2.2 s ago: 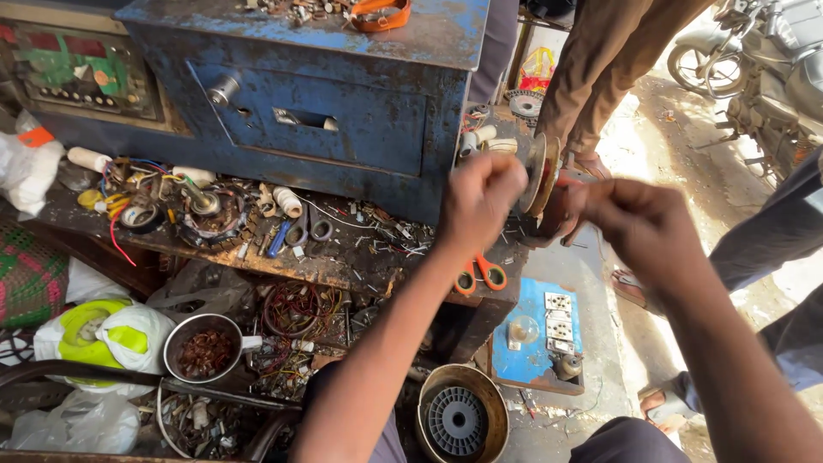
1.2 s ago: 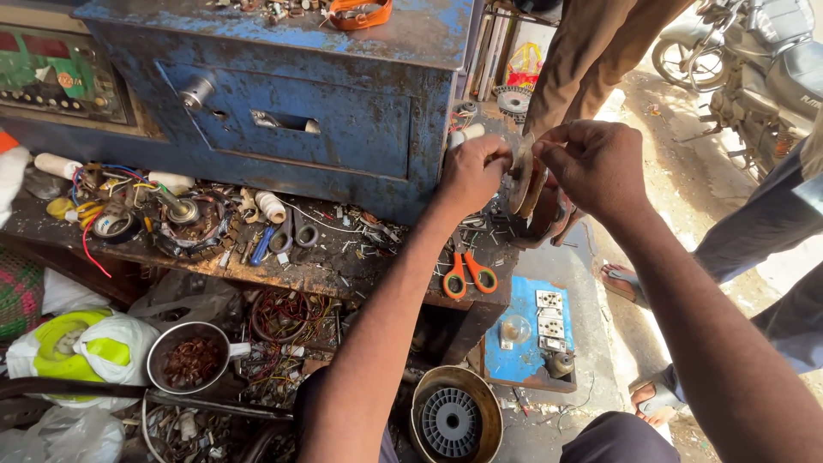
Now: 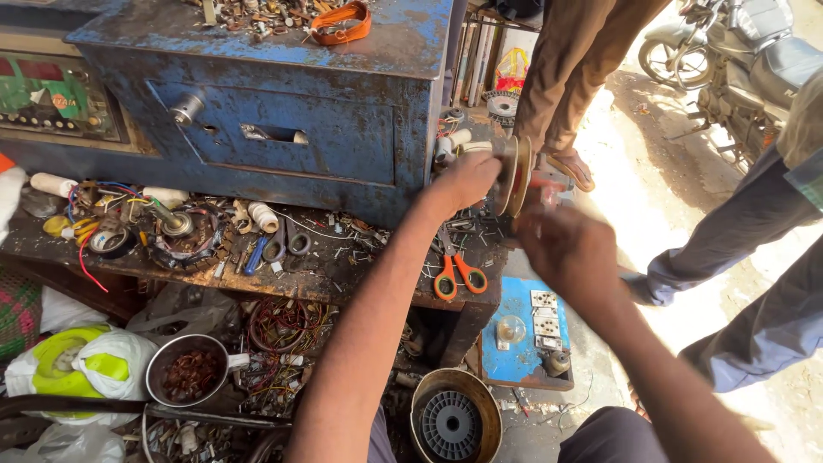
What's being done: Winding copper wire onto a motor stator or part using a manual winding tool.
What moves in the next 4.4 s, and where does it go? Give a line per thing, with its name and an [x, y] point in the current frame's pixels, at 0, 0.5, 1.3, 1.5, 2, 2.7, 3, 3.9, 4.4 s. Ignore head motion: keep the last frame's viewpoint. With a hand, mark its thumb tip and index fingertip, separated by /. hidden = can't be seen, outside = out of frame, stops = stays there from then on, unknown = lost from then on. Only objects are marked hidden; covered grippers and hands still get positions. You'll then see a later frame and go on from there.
round winding spool with brass-colored discs: [516, 176] [516, 179] [512, 180] [512, 182] [515, 181] [514, 186] [514, 185] [518, 191] [522, 192]
metal crank handle of the winder: hidden hidden [560, 221] [565, 207] [589, 200] [560, 233] [577, 178] [581, 185] [593, 183]
thin copper wire: hidden [512, 255] [515, 224] [517, 233] [509, 240] [512, 240] stops
left hand: [496, 163]/[507, 163] [514, 220]/[502, 187] [508, 223]/[486, 177] [512, 235]/[483, 191] [505, 267]/[512, 267] [507, 261]/[513, 263] [506, 253]/[511, 253] [510, 256]/[516, 257] [511, 262]/[517, 261]
right hand: [524, 227]/[525, 221] [508, 271]/[511, 265] [557, 224]/[556, 226] [561, 210]/[560, 212] [624, 181]/[616, 191] [563, 258]/[558, 265] [596, 162]/[588, 169] [607, 184]/[595, 185] [615, 195]/[600, 190]

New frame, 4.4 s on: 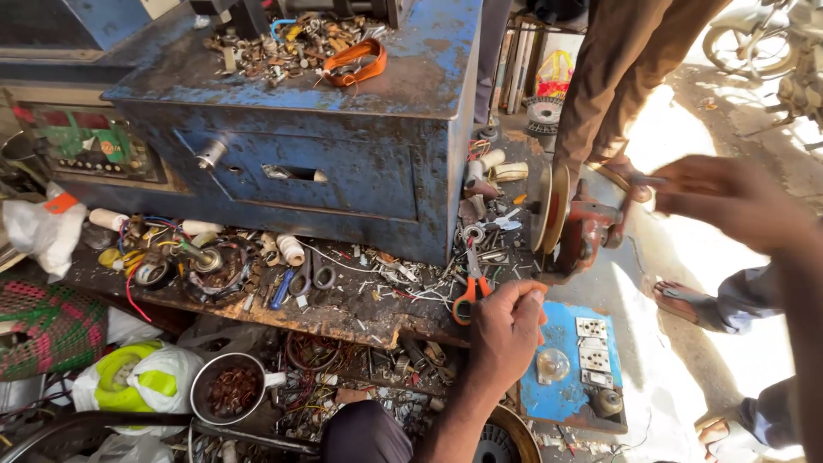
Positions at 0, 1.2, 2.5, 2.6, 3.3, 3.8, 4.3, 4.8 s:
metal crank handle of the winder: [630, 199] [609, 203] [605, 242] [603, 238] hidden hidden hidden hidden
left hand: [536, 296]/[543, 293] [531, 296]/[540, 293] [552, 263]/[525, 244] [553, 258]/[532, 251] [518, 205]/[523, 220] [484, 195]/[500, 167] [496, 210]/[519, 185] [563, 240]/[542, 156]
right hand: [655, 213]/[638, 207] [634, 202]/[623, 205] [602, 252]/[604, 227] [598, 250]/[594, 224] [590, 326]/[568, 306] [625, 364]/[600, 350] [652, 335]/[630, 324] [725, 228]/[689, 209]

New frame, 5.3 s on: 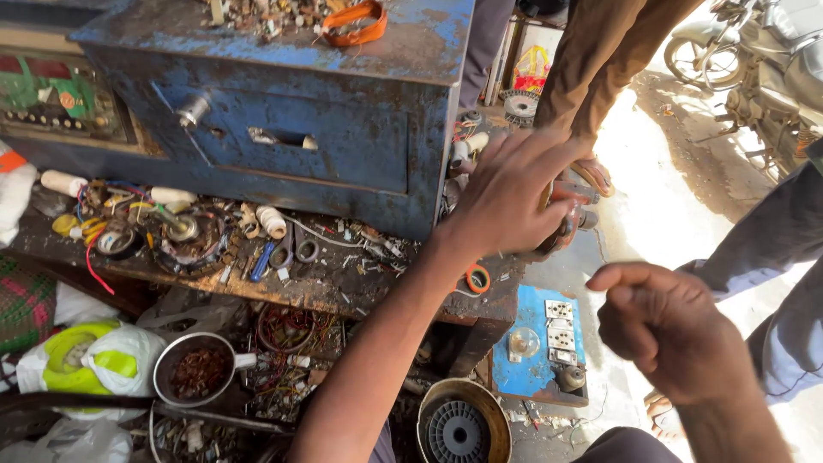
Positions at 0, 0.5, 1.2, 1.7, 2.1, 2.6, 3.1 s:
left hand: [567, 202]/[567, 149] [529, 226]/[551, 167] [559, 186]/[542, 154] [548, 172]/[529, 152] [542, 219]/[545, 152] [564, 204]/[559, 184] [530, 244]/[535, 173]
right hand: [633, 288]/[602, 285] [691, 260]/[666, 248] [715, 203]/[685, 192] [721, 211]/[687, 200] [738, 233]/[700, 226] [671, 352]/[633, 343] [760, 266]/[730, 250]

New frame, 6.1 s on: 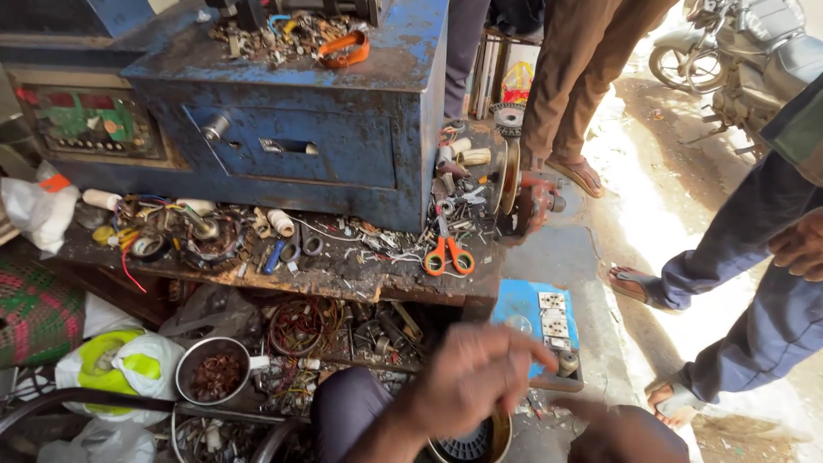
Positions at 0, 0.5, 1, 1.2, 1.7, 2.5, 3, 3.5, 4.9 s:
left hand: [521, 350]/[543, 359] [464, 433]/[476, 428] [496, 224]/[506, 223] [495, 240]/[506, 241] [518, 305]/[529, 307] [515, 347]/[518, 347] [545, 349]/[536, 350] [507, 167]/[499, 154] [486, 159]/[483, 170]

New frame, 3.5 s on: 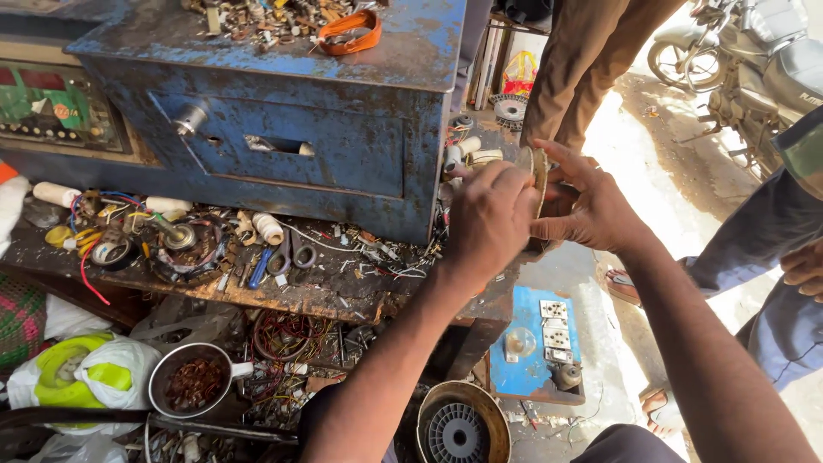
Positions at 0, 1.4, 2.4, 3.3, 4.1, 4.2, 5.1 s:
round winding spool with brass-colored discs: [535, 180] [524, 186] [526, 193] [519, 188] [513, 195] stops
metal crank handle of the winder: hidden hidden hidden [582, 189] [576, 207] [581, 187] [578, 227]
thin copper wire: hidden hidden [509, 237] [523, 249] stops
left hand: [534, 191]/[525, 176] [502, 174]/[499, 185] [513, 263]/[506, 224] [513, 276]/[518, 272] stops
right hand: [531, 230]/[539, 141] [525, 230]/[537, 141] [535, 206]/[537, 150] [580, 183]/[577, 184] [574, 218]/[565, 204] [594, 184]/[586, 185] [574, 236]/[567, 234]

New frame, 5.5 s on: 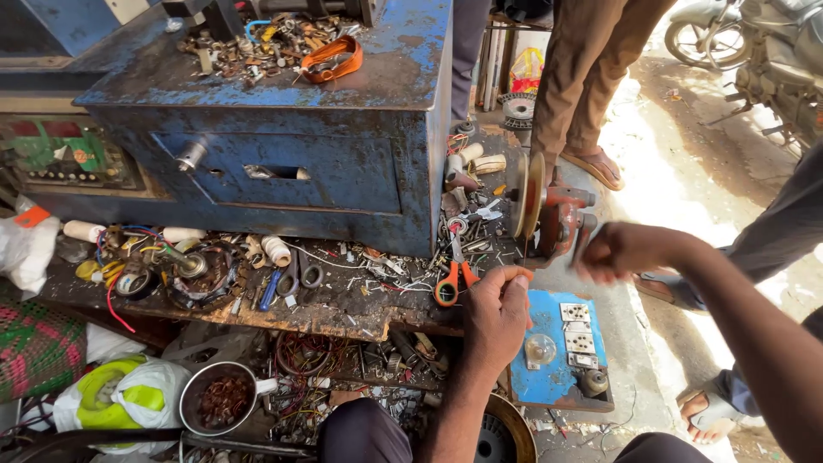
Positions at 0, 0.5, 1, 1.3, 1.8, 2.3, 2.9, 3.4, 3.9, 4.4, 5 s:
metal crank handle of the winder: [581, 244] [586, 234] [595, 215] [589, 254] [585, 241] [598, 210] [607, 215] [595, 251] [587, 251] [587, 239] [594, 182]
right hand: [595, 261]/[587, 262] [591, 247]/[590, 248] [589, 224]/[597, 227] [608, 272]/[604, 273] [602, 257]/[590, 258] [605, 219]/[597, 221] [624, 195]/[621, 212] [626, 259]/[620, 269] [605, 280]/[606, 284] [600, 253]/[600, 256] [631, 191]/[611, 185]

